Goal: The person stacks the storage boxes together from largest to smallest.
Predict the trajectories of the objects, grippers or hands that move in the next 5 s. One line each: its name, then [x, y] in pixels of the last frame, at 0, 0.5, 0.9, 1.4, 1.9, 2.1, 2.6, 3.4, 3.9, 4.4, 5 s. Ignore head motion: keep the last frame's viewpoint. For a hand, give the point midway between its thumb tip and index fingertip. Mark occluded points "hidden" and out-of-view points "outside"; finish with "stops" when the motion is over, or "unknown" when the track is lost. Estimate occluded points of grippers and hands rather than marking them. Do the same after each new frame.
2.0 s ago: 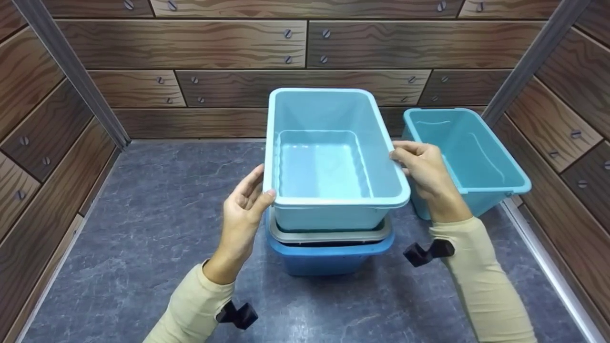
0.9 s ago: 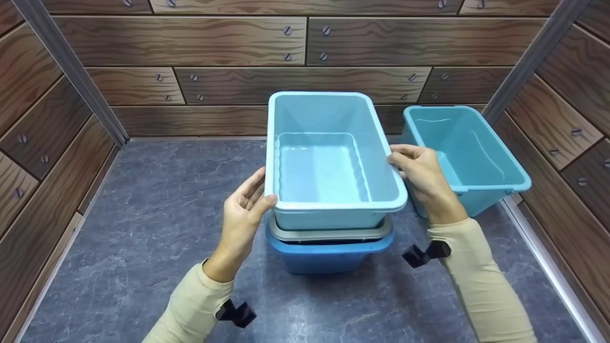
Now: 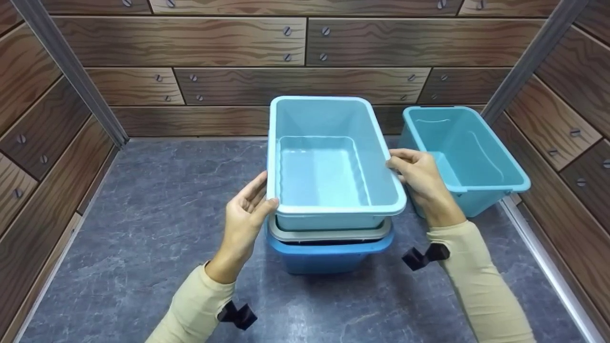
light blue shallow plastic box: [330, 162] [330, 164] [330, 165] [329, 166] [329, 168] [328, 169] [328, 169] [328, 170] stops
right hand: [393, 163] [391, 165] [391, 166] [389, 168] [389, 170] [388, 171] [388, 171] [388, 171] [388, 172] stops

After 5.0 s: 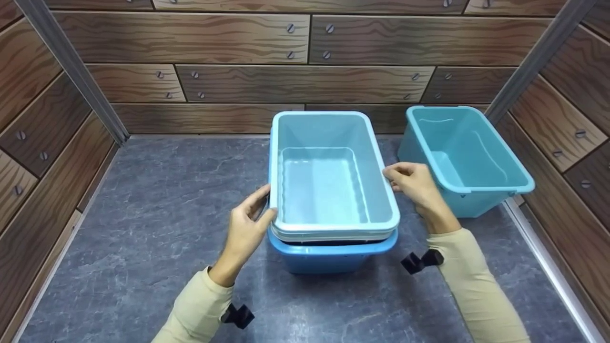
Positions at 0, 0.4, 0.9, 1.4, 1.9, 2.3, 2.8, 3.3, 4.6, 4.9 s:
left hand: [282, 200] [282, 200] [275, 198] [277, 201] [270, 202] [268, 200] [263, 190] [263, 184] [321, 181] [339, 183]
right hand: [390, 176] [390, 176] [394, 187] [388, 192] [385, 194] [394, 191] [421, 189] [455, 189] [493, 199] [498, 200]

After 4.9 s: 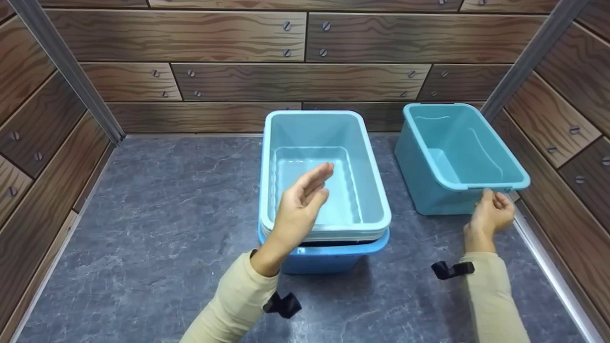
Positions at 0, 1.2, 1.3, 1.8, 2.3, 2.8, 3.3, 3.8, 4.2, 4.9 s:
teal deep plastic box: [459, 156] [459, 156] [459, 156] [459, 156] [457, 159] [455, 160] [454, 161] [453, 162] [451, 163] [449, 165]
left hand: [337, 181] [393, 211] [397, 215] [414, 230] [424, 245] [427, 258] [430, 265] [424, 259] [419, 249] [416, 245]
right hand: [494, 196] [489, 187] [487, 186] [487, 190] [478, 189] [484, 193] [491, 195] [489, 195] stops

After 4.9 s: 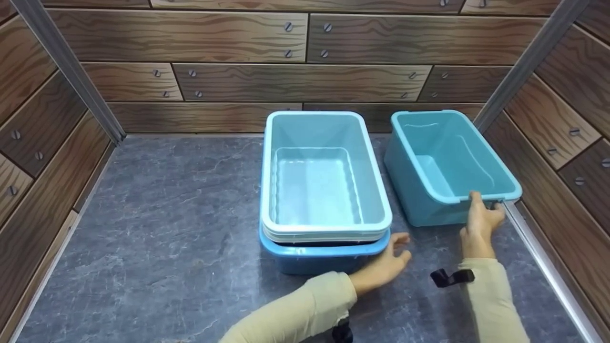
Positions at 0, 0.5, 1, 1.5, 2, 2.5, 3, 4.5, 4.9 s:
teal deep plastic box: [450, 166] [449, 166] [447, 168] [445, 171] [445, 171] [445, 171] [444, 171] [440, 175] [439, 174]
left hand: [416, 246] [418, 244] [419, 244] [418, 240] [418, 238] [420, 236] [417, 228] [412, 224] [413, 223]

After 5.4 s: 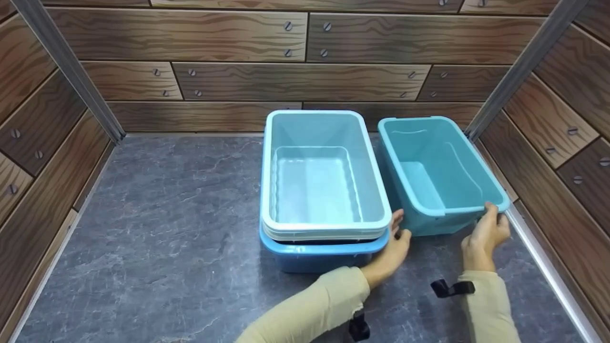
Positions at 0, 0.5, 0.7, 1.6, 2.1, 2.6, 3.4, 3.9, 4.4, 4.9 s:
teal deep plastic box: [438, 173] [438, 175] [436, 176] [430, 178] [426, 180] [425, 179] [429, 179] [435, 177] [440, 176] [443, 178]
left hand: [411, 222] [411, 221] [408, 220] [404, 218] [401, 219] [400, 214] [404, 209] [411, 207] [419, 207] [423, 206]
right hand: [490, 205] [489, 215] [486, 216] [479, 219] [477, 215] [492, 214] [495, 209] [499, 210] [510, 209] [515, 211]

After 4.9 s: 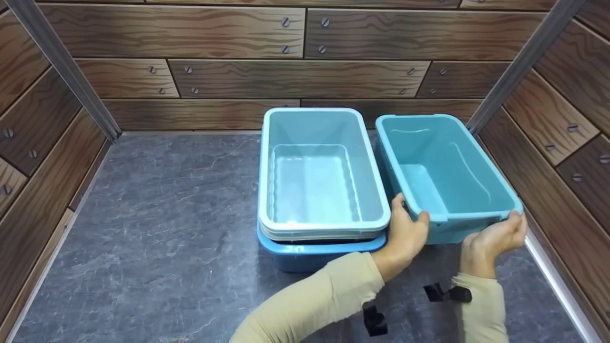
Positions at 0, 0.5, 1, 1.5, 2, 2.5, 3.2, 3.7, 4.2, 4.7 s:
teal deep plastic box: [442, 176] [445, 174] [447, 168] [449, 160] [451, 156] [453, 153] [452, 147] [453, 142] [456, 135] [461, 132]
left hand: [422, 204] [425, 197] [421, 189] [419, 183] [417, 181] [417, 177] [413, 170] [414, 163] [414, 157] [415, 153]
right hand: [514, 209] [515, 208] [516, 205] [523, 200] [528, 195] [531, 190] [535, 180] [535, 178] [537, 172] [545, 168]

